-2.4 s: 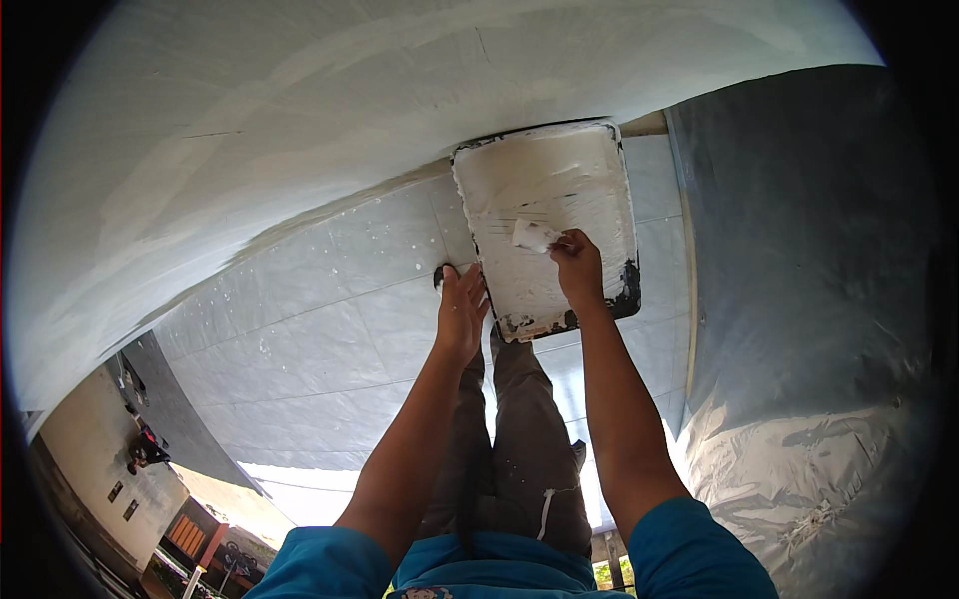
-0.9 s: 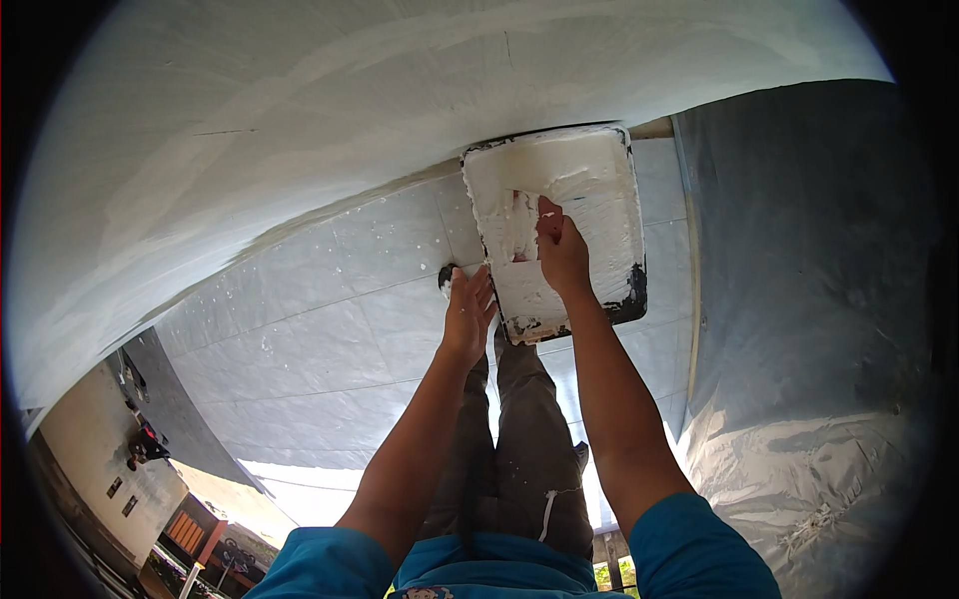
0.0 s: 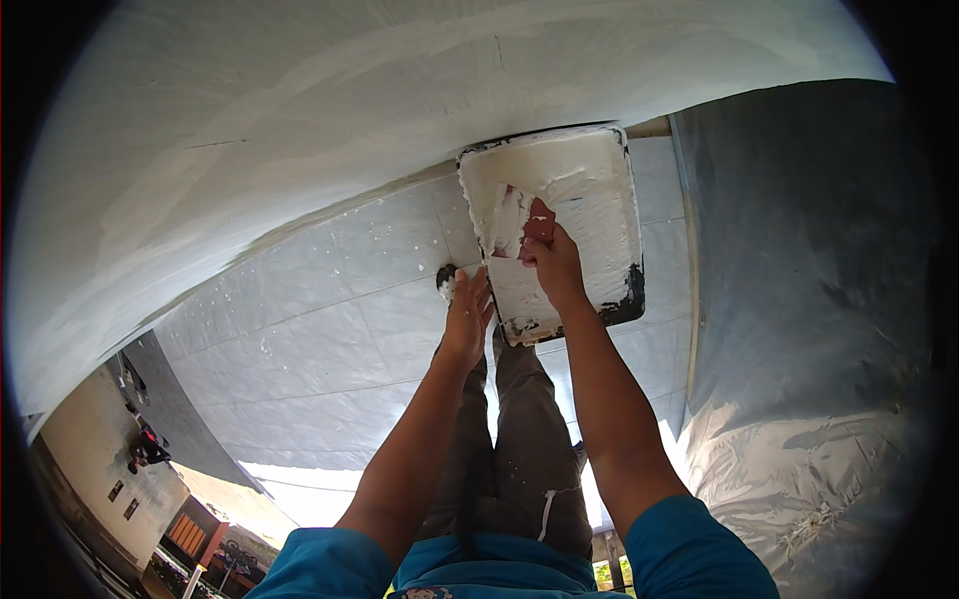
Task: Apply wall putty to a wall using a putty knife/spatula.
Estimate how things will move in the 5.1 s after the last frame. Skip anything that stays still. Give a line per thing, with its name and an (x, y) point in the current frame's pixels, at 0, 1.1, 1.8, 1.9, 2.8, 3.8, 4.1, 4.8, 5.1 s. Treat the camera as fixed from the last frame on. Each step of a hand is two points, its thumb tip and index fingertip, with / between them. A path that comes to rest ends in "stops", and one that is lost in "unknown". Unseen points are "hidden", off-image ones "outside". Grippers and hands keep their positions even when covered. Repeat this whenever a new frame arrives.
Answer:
red plastic putty scraper: (520, 223) (546, 234) (547, 253) (548, 253) hidden hidden hidden hidden hidden
right hand: (529, 238)/(528, 228) (561, 243)/(557, 234) (561, 250)/(557, 252) (562, 252)/(557, 253) unknown

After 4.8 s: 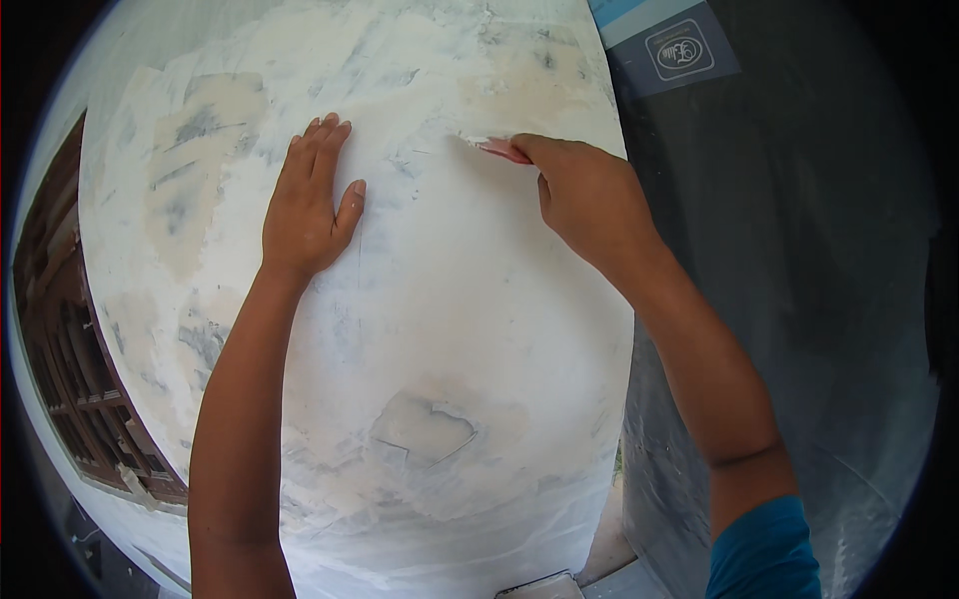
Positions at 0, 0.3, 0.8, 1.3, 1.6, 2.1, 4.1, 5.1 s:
red plastic putty scraper: (501, 147) (501, 163) (498, 174) (465, 211) (530, 121) (479, 161) (533, 86) (556, 24)
left hand: (351, 181)/(347, 125) (363, 178)/(360, 121) (358, 177)/(357, 120) (359, 183)/(357, 128) (367, 173)/(368, 115) (363, 177)/(366, 118) stops
right hand: (550, 162)/(530, 137) (532, 184)/(516, 160) (523, 201)/(508, 168) (516, 214)/(492, 177) (540, 158)/(532, 121) (509, 195)/(492, 154) (544, 122)/(543, 97) (588, 57)/(581, 43)

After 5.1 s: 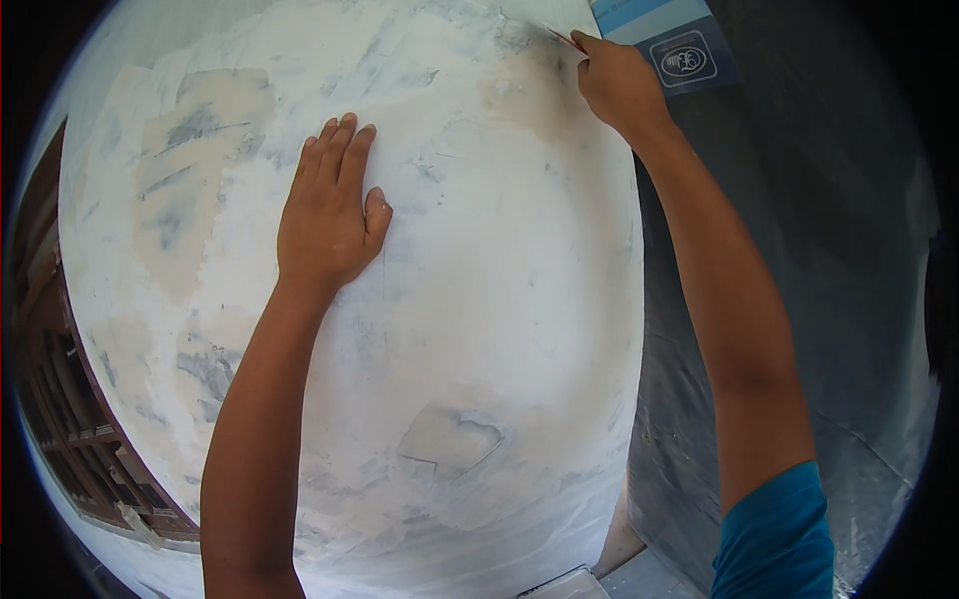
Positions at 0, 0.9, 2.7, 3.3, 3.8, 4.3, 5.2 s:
red plastic putty scraper: (551, 31) (473, 169) (513, 135) (493, 194) (516, 172) (496, 170) (547, 74)
right hand: (583, 64)/(574, 50) (520, 185)/(502, 167) (526, 168)/(518, 134) (517, 231)/(500, 195) (530, 212)/(517, 172) (515, 211)/(498, 171) (567, 110)/(562, 85)

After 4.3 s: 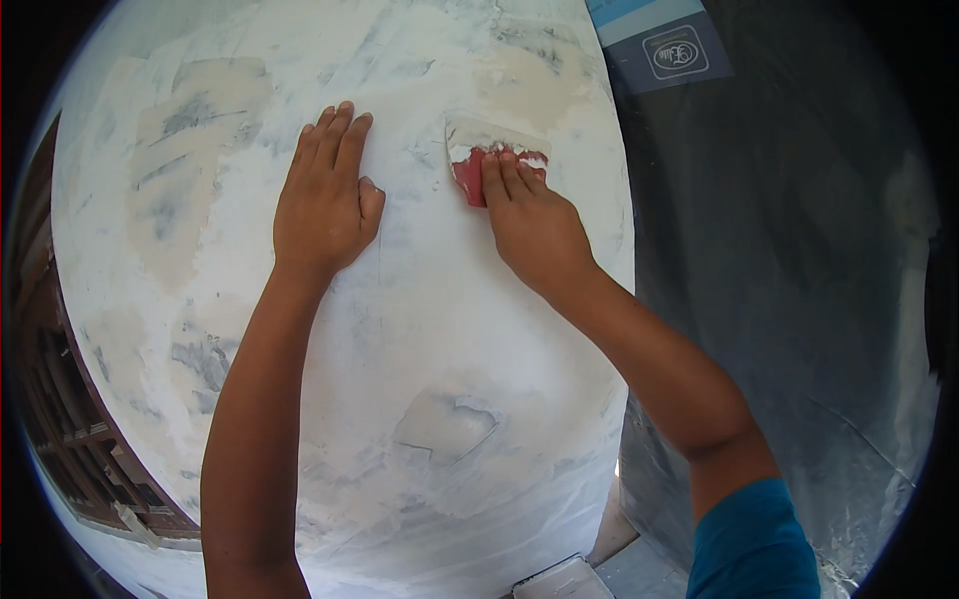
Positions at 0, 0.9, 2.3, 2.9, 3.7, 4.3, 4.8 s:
red plastic putty scraper: (493, 159) (545, 66) (470, 343) (559, 529) outside outside outside
right hand: (511, 198)/(495, 159) (563, 101)/(559, 77) (486, 382)/(467, 341) (584, 538)/(572, 524) outside/(592, 598) outside outside

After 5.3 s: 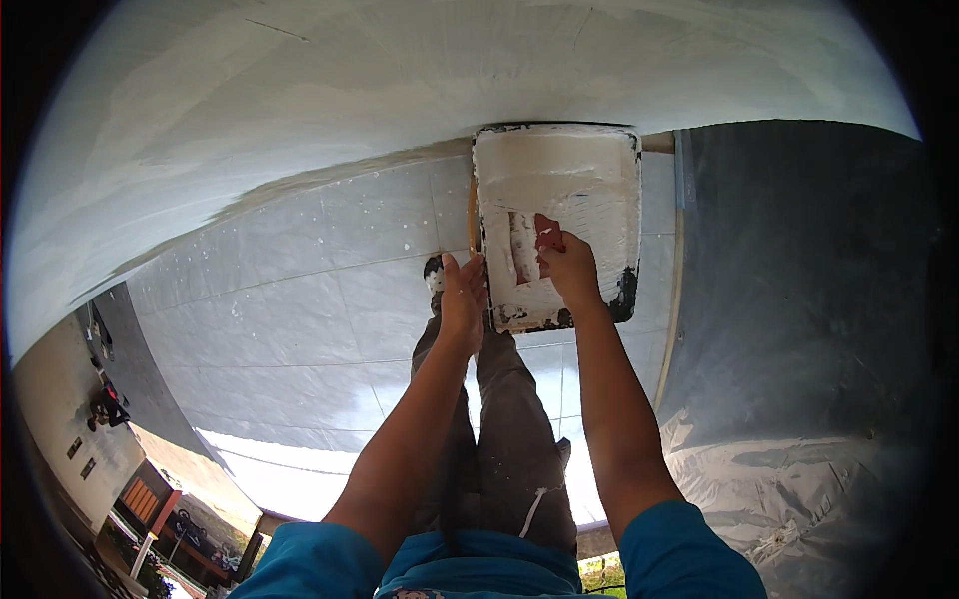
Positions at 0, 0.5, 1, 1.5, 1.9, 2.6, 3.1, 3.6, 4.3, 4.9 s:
red plastic putty scraper: (532, 247) (511, 217) (524, 205) (535, 217) (534, 216) (539, 216) (553, 224) (608, 227) hidden hidden
right hand: (538, 248)/(539, 247) (517, 223)/(515, 216) (534, 218)/(537, 201) (548, 231)/(555, 216) (545, 228)/(550, 215) (547, 230)/(555, 214) (562, 239)/(563, 223) (625, 254)/(619, 219) unknown

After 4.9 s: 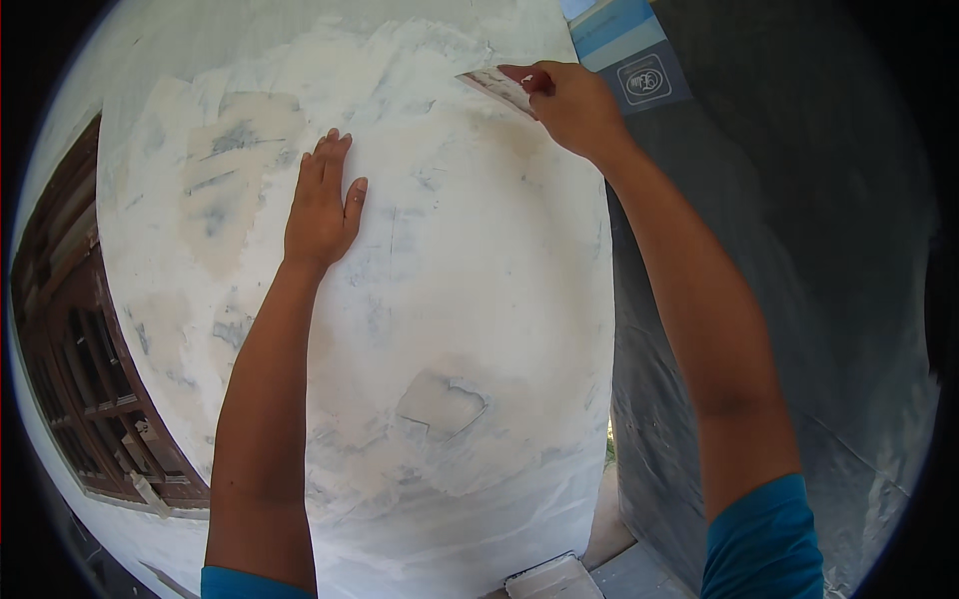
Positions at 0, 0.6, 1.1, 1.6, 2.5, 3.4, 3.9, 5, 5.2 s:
red plastic putty scraper: (503, 88) (488, 193) (501, 167) (502, 83) (515, 246) (504, 111) (485, 151) (539, 144) (520, 163)
right hand: (535, 88)/(529, 83) (512, 221)/(495, 191) (511, 199)/(508, 164) (532, 106)/(524, 89) (548, 259)/(535, 232) (534, 136)/(530, 125) (520, 175)/(513, 157) (563, 170)/(553, 144) (534, 188)/(528, 158)

